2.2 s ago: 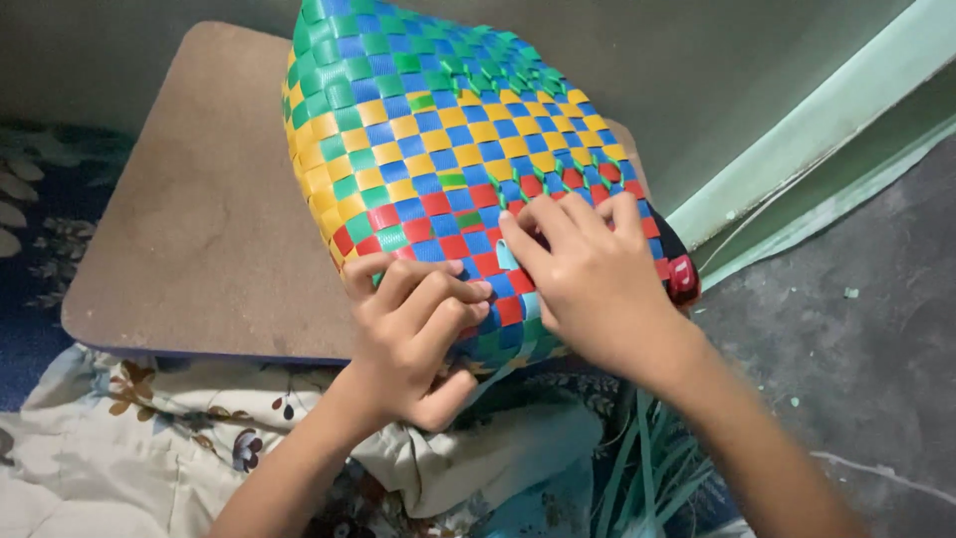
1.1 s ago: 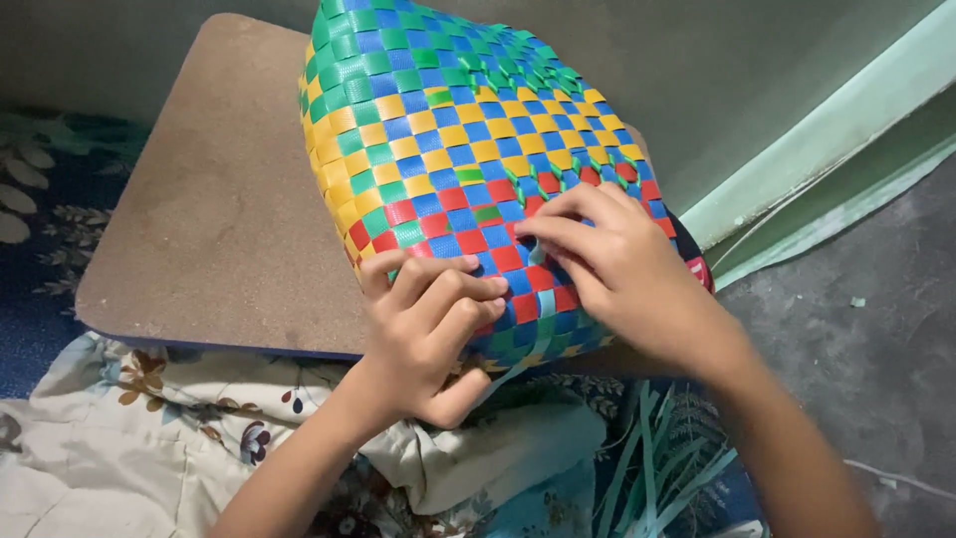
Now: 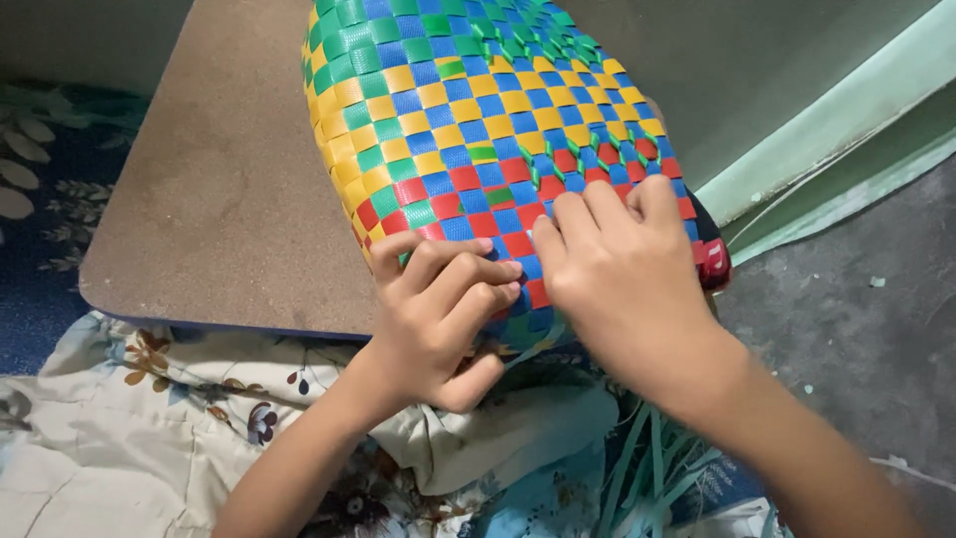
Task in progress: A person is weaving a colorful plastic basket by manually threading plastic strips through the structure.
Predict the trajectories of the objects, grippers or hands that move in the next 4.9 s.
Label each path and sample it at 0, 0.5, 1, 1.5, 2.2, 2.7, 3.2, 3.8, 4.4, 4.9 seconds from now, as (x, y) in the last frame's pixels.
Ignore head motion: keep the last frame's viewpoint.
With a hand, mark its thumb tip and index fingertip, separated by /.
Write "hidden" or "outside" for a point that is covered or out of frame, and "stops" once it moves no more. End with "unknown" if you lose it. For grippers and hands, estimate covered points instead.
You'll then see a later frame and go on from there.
multicolored woven plastic basket: (496, 158) (504, 166) (498, 164) (502, 167) (505, 167) (500, 168) (497, 168) (499, 168) (499, 172) (508, 176)
light blue plastic strip: (550, 332) (560, 284) (546, 236) (548, 248) (561, 238) (560, 252) (558, 255) (551, 254) (553, 259) (538, 259)
left hand: (504, 352)/(513, 296) (501, 355)/(509, 299) (496, 351)/(505, 300) (508, 362)/(520, 303) (505, 362)/(520, 304) (505, 365)/(520, 306) (506, 364)/(520, 305) (507, 365)/(520, 304) (505, 367)/(516, 308) (515, 360)/(510, 315)
right hand: (561, 240)/(556, 224) (554, 230)/(532, 202) (560, 219)/(548, 210) (560, 249)/(560, 252) (557, 248)/(574, 190) (575, 254)/(565, 231) (573, 257)/(559, 246) (571, 256)/(548, 230) (572, 279)/(549, 247) (551, 274)/(529, 237)

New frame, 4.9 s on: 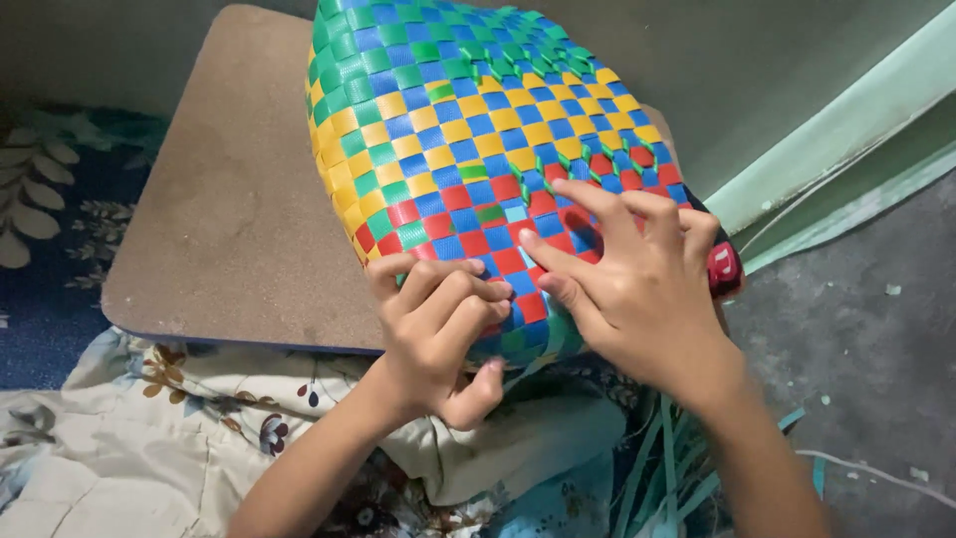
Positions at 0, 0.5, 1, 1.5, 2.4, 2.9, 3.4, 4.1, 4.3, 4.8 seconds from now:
multicolored woven plastic basket: (497, 179) (499, 172) (499, 168) (490, 164) (487, 163) (490, 159) (490, 157) (484, 158) stops
light blue plastic strip: (529, 262) (512, 209) (536, 250) (538, 251) (541, 243) (542, 241) (550, 246) stops
left hand: (507, 363)/(503, 318) (505, 350)/(503, 305) (498, 361)/(505, 315) (497, 359)/(503, 314) (511, 360)/(512, 312) stops
right hand: (543, 276)/(522, 239) (529, 271)/(520, 238) (530, 211)/(508, 192) (535, 209)/(529, 197) (541, 199)/(574, 159) (541, 201)/(544, 168) (538, 204)/(524, 175) (544, 215)/(520, 186) (534, 199)/(525, 193) (528, 194)/(525, 188)

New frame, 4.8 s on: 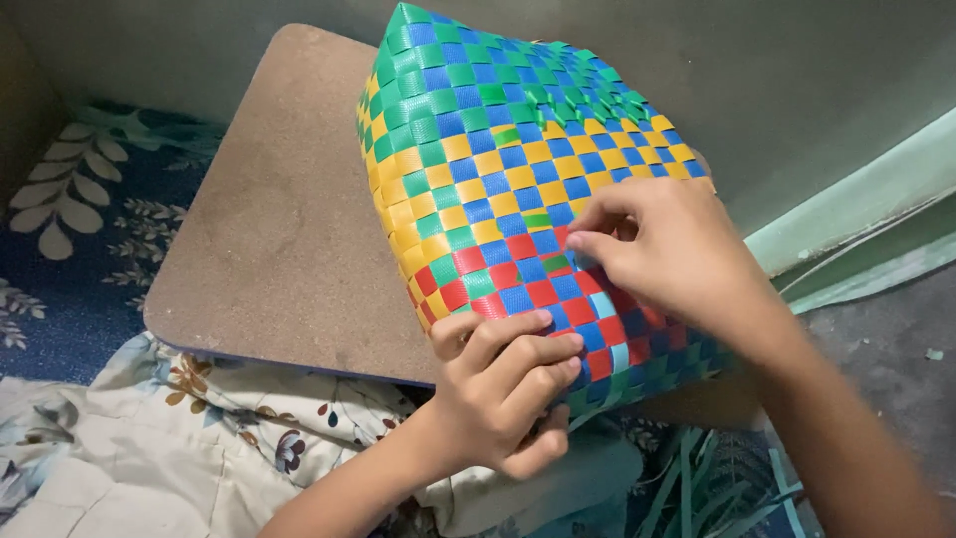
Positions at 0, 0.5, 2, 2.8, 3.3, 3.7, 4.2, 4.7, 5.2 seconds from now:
light blue plastic strip: (602, 305) (596, 305) (599, 311) (601, 301) (603, 306) (604, 304) (598, 292) (591, 227) (564, 215)
right hand: (585, 247)/(580, 239) (580, 247)/(580, 238) (584, 270)/(576, 253) (613, 256)/(596, 233) (588, 256)/(578, 234) (586, 262)/(589, 237) (590, 241)/(587, 192) (605, 121)/(619, 102) (563, 202)/(609, 195)

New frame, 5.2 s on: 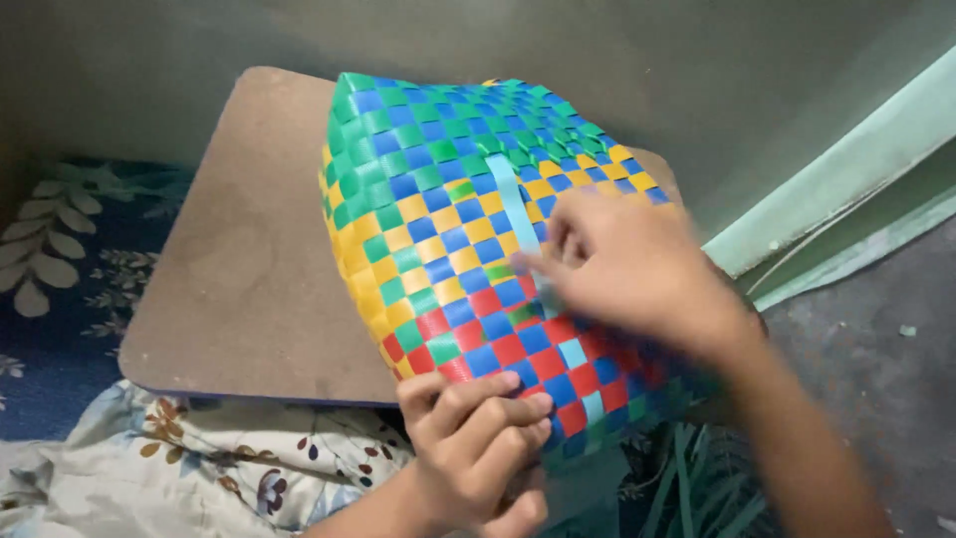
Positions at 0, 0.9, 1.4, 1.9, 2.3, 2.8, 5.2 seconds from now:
multicolored woven plastic basket: (512, 262) (551, 268) (561, 292) (570, 313) (591, 342) (568, 362) (573, 371)
light blue plastic strip: (530, 254) (609, 190) (760, 255) (855, 297) (848, 143) outside hidden
left hand: (545, 479)/(548, 430) (530, 462)/(523, 425) (487, 423)/(476, 429) (483, 449)/(490, 432) (449, 382)/(469, 365) (461, 434)/(450, 374) unknown
right hand: (527, 242)/(575, 230) (718, 39)/(719, 71) unknown

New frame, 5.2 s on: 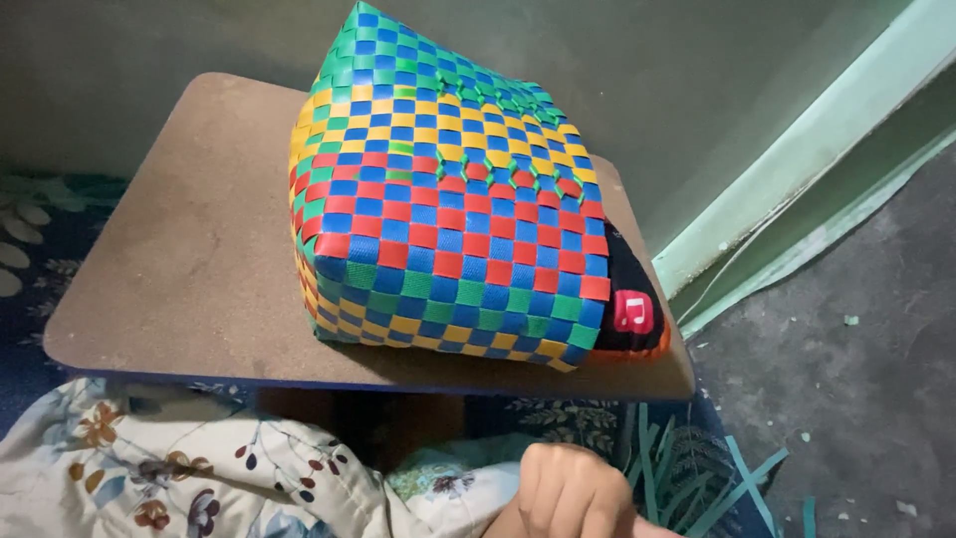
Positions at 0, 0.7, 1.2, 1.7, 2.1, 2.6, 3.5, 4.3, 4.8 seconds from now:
multicolored woven plastic basket: (448, 202) (448, 202) (448, 202) (448, 202) (448, 202) (448, 202) (448, 202) (448, 202) (463, 180)
light blue plastic strip: hidden hidden (445, 398) (329, 316) (262, 429) (267, 451) (597, 447) (577, 401) (556, 360)
right hand: outside (669, 537)/(563, 507) (548, 489)/(497, 359) (567, 528)/(587, 428) (433, 513)/(410, 446) (517, 448)/(494, 433) (588, 455)/(611, 381) (616, 398)/(607, 390) (560, 392)/(556, 390)

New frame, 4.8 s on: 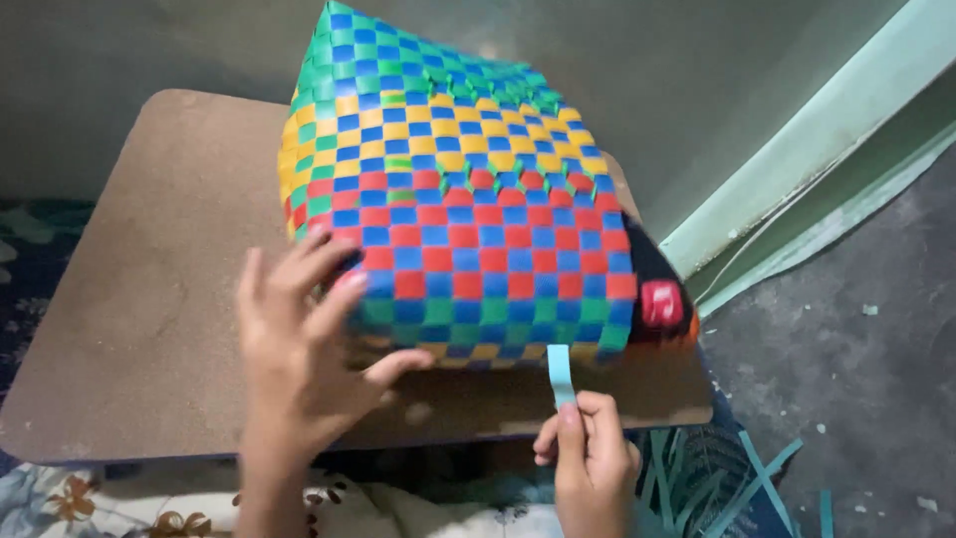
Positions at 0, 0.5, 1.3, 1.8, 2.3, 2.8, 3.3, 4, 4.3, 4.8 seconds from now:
light blue plastic strip: (562, 380) (524, 388) (537, 387) (509, 369) (541, 378) stops
left hand: (435, 369)/(368, 272) (449, 363)/(411, 287) (451, 365)/(409, 287) (449, 364)/(412, 288) (448, 367)/(410, 289) (454, 367)/(410, 297) (461, 371)/(415, 301) stops
right hand: (569, 415)/(564, 412) (537, 407)/(523, 432) (541, 405)/(518, 428) (512, 392)/(499, 388) (531, 391)/(509, 412) (530, 383)/(516, 406) (522, 392)/(509, 411) (527, 388)/(507, 407) (531, 394)/(506, 427) (535, 390)/(509, 421)

